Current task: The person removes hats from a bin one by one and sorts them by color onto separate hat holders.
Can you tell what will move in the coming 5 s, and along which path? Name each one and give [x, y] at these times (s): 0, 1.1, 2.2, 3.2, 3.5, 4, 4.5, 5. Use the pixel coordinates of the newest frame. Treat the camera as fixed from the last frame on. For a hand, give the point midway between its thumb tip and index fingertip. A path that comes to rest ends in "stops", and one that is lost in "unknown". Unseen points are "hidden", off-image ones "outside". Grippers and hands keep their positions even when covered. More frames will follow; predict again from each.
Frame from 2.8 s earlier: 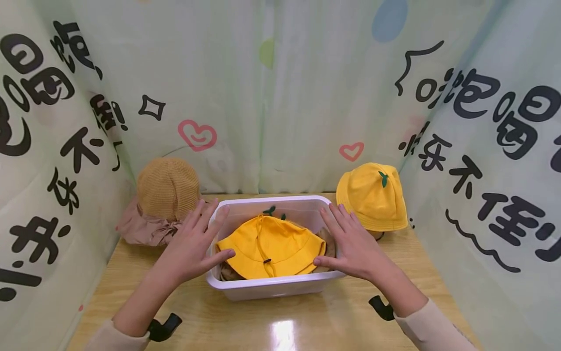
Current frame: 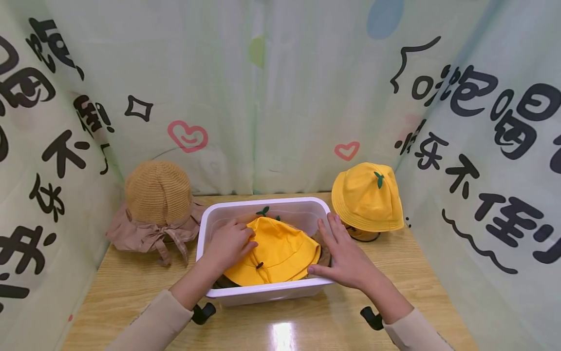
yellow bucket hat with green sprout: [271, 250] [256, 239] [215, 211] [181, 198] [179, 199] [183, 203] [186, 205] [191, 209]
left hand: [264, 239] [249, 218] [194, 189] [151, 179] [147, 180] [146, 182] [151, 184] [156, 185]

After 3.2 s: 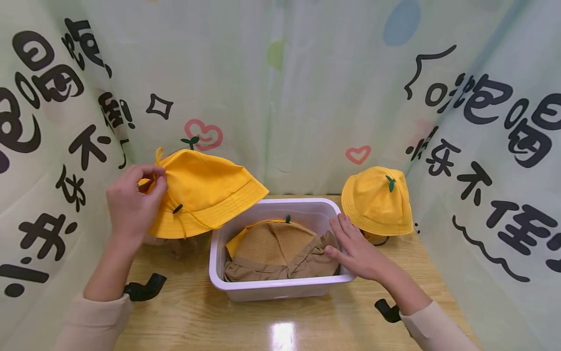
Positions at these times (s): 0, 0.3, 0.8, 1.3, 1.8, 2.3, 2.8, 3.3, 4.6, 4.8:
yellow bucket hat with green sprout: [203, 192] [202, 193] [206, 197] [209, 198] [212, 203] [214, 207] [212, 205] [220, 189] [220, 203] [226, 203]
left hand: [173, 173] [169, 174] [168, 176] [173, 179] [177, 180] [182, 183] [173, 183] [138, 200] [228, 188] [234, 189]
right hand: [335, 231] [321, 217] [282, 177] [253, 175] [241, 187] [235, 193] [236, 181] [245, 168] [231, 180] [237, 181]

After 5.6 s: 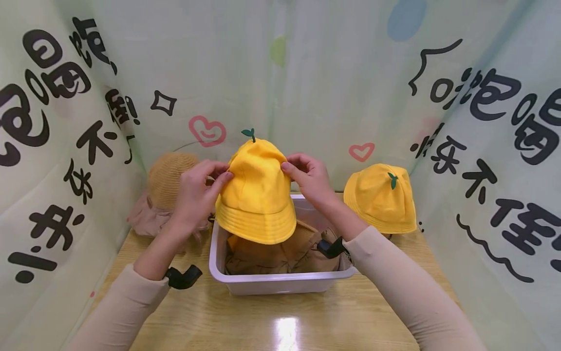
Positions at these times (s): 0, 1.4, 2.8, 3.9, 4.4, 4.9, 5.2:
yellow bucket hat with green sprout: [257, 191] [319, 169] [386, 167] [390, 185] [390, 188] [386, 192] [386, 191]
left hand: [241, 173] [299, 144] [363, 147] [375, 166] [378, 175] [375, 181] [376, 182]
right hand: [289, 164] [364, 147] [429, 143] [433, 163] [432, 172] [425, 180] [425, 176]

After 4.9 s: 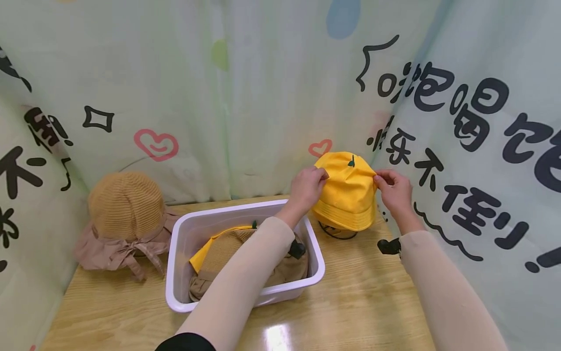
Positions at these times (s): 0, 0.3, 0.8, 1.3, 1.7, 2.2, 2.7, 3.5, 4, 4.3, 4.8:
yellow bucket hat with green sprout: [345, 189] [346, 189] [345, 191] [342, 190] [340, 193] [339, 193] stops
left hand: [334, 179] [335, 180] [338, 181] [353, 183] [349, 185] [349, 186] [347, 185] [337, 177] [313, 179] [295, 186] [270, 194]
right hand: [381, 174] [380, 170] [379, 173] [364, 182] [361, 189] [359, 185] [358, 184] [357, 181] [345, 188] [329, 198] [309, 218]

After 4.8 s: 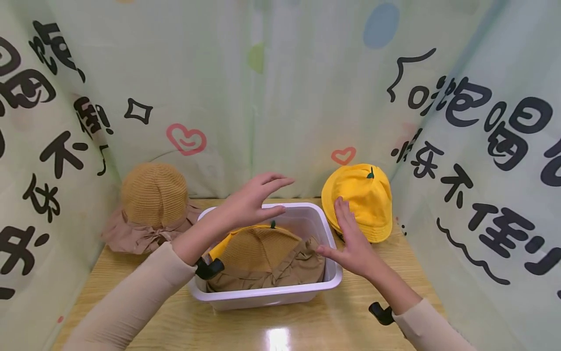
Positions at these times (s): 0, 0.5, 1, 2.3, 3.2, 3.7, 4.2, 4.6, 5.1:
left hand: [298, 196] [276, 205] [263, 224] [262, 253] [262, 240] [260, 236] [258, 233] [253, 232] [255, 223]
right hand: [332, 223] [323, 238] [320, 247] stops

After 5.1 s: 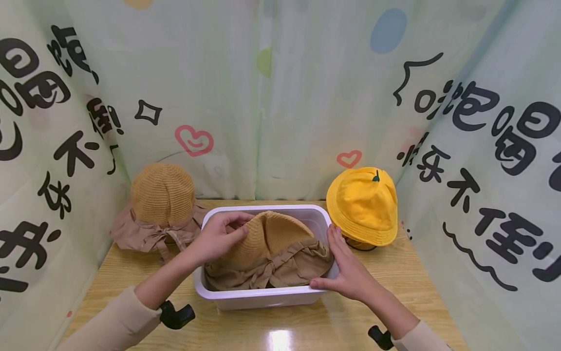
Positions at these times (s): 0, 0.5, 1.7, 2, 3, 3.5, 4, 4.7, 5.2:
tan woven hat with brown fabric brim: [269, 253] [267, 250] [244, 219] [231, 212] [181, 194] [170, 193] [166, 191] [176, 196] [183, 207]
left hand: [261, 223] [264, 218] [237, 182] [222, 174] [162, 154] [155, 151] [154, 151] [169, 150] [181, 152]

